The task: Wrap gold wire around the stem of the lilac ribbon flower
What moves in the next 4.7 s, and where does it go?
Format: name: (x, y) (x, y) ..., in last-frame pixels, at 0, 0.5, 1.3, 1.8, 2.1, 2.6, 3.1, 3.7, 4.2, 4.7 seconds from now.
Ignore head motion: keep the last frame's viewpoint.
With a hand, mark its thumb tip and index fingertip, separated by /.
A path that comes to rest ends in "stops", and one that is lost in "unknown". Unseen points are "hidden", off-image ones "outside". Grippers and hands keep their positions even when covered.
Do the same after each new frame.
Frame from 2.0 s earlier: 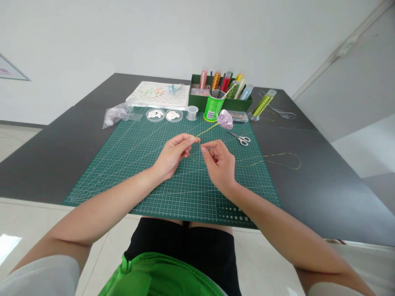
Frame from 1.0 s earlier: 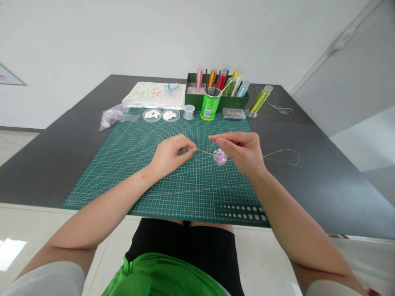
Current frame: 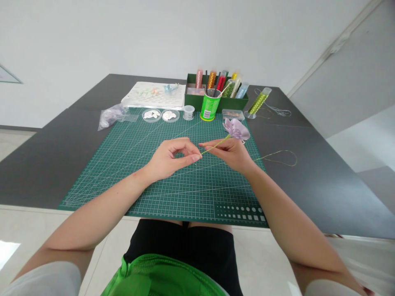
lilac ribbon flower with stem: (235, 129) (220, 118) (222, 122) (217, 121) (214, 120) (204, 111) (214, 125) (232, 176) (245, 164) (222, 123)
left hand: (203, 157)/(198, 161) (190, 142)/(189, 147) (196, 143)/(190, 149) (196, 144)/(190, 149) (194, 144)/(190, 148) (186, 135)/(183, 140) (188, 141)/(189, 145) (202, 171)/(201, 175) (205, 163)/(201, 167) (188, 138)/(189, 143)
right hand: (203, 148)/(198, 148) (199, 162)/(193, 163) (192, 159)/(190, 163) (207, 138)/(203, 131) (194, 152)/(183, 147) (200, 152)/(192, 152) (208, 148)/(203, 149) (210, 147)/(207, 150) (202, 149)/(202, 153) (197, 159)/(194, 162)

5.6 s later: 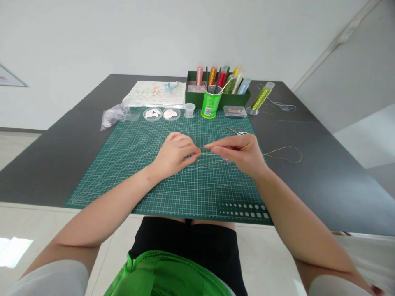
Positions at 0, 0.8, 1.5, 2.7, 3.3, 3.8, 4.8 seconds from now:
lilac ribbon flower with stem: (226, 159) (246, 158) (224, 124) (232, 167) (253, 166) (227, 122) (222, 131)
left hand: (199, 153)/(198, 156) (203, 158)/(202, 160) (189, 138)/(189, 142) (202, 160)/(201, 164) (209, 163)/(204, 168) (193, 142)/(190, 148) (190, 138)/(191, 141)
right hand: (209, 150)/(204, 150) (204, 146)/(201, 146) (197, 163)/(192, 163) (213, 152)/(209, 152) (206, 143)/(203, 144) (201, 162)/(197, 163) (197, 150)/(193, 159)

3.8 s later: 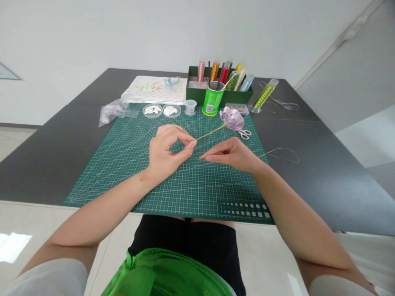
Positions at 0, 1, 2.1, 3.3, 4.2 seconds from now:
lilac ribbon flower with stem: (231, 119) (225, 129) (231, 133) (234, 126) (230, 123)
left hand: (195, 140)/(192, 147) (192, 136)/(192, 138) (197, 138)/(195, 141) (205, 144)/(202, 148) (208, 149)/(203, 153)
right hand: (203, 161)/(199, 161) (199, 148)/(195, 158) (203, 146)/(197, 133) (202, 140)/(203, 141) (205, 142)/(206, 145)

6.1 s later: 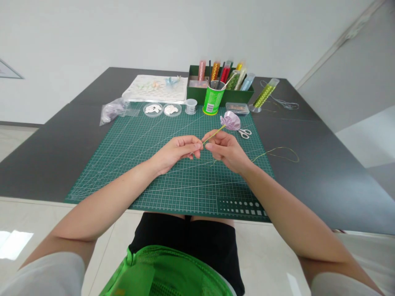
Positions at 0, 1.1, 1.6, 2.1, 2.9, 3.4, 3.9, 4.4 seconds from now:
lilac ribbon flower with stem: (230, 121) (210, 150) (225, 156) (230, 165) (244, 155) (233, 163) (224, 150) (227, 128)
thin gold wire: (265, 153) (267, 152) (272, 150) (272, 155) (278, 158) (245, 175) (239, 153) hidden
left hand: (205, 146)/(201, 150) (196, 151)/(198, 153) (199, 153)/(199, 158) (201, 157)/(199, 163) (205, 153)/(202, 155) (203, 155)/(200, 159) (196, 146)/(192, 149) (189, 131)/(183, 135)
right hand: (203, 145)/(203, 143) (212, 138)/(201, 135) (219, 131)/(209, 126) (215, 139)/(204, 134) (214, 143)/(202, 138) (215, 139)/(206, 136) (251, 112)/(246, 114) unknown

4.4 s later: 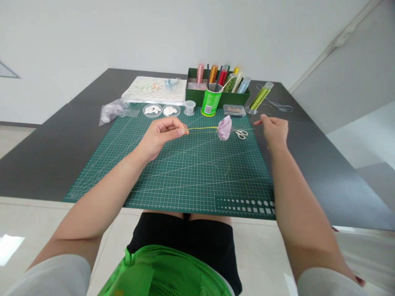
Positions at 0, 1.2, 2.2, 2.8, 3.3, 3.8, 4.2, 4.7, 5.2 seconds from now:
lilac ribbon flower with stem: (224, 128) (222, 152) (220, 122) (229, 126) (224, 118) (223, 132) (220, 143) (232, 160) (245, 162)
thin gold wire: hidden (232, 136) (207, 160) (241, 151) (241, 152) (208, 160) (213, 159) (213, 163) (223, 155)
left hand: (188, 131)/(182, 135) (195, 146)/(190, 149) (191, 132)/(188, 135) (199, 138)/(196, 141) (195, 134)/(194, 137) (196, 138)/(196, 143) (196, 141)/(197, 146) (204, 150)/(202, 155) (211, 161)/(207, 162)

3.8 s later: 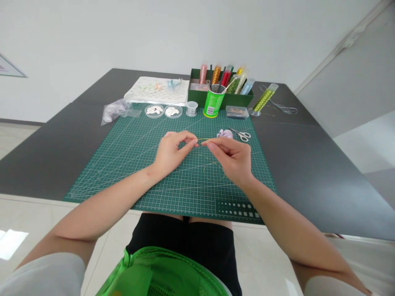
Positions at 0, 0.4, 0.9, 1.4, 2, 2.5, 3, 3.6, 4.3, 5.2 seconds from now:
lilac ribbon flower with stem: (225, 135) (222, 146) (234, 164) (247, 167) (250, 158) (230, 129) (234, 130) (231, 121) (235, 128) (226, 119)
thin gold wire: (210, 164) (215, 162) (215, 166) (225, 158) (222, 163) (210, 167) (213, 164) (215, 162) (208, 161) (207, 158)
left hand: (198, 140)/(198, 145) (198, 144)/(198, 148) (206, 152)/(204, 158) (212, 164)/(208, 165) (212, 163)/(206, 163) (195, 136)/(192, 140) (197, 139)/(194, 141) (198, 137)/(194, 140) (204, 145)/(202, 146) (205, 145)/(202, 151)
right hand: (208, 144)/(200, 150) (224, 129)/(216, 130) (226, 128)/(216, 126) (219, 133)/(209, 130) (208, 141)/(200, 142) (198, 158)/(190, 159) (200, 150)/(194, 156) (216, 132)/(213, 130) (204, 138)/(204, 142) (202, 140)/(204, 145)

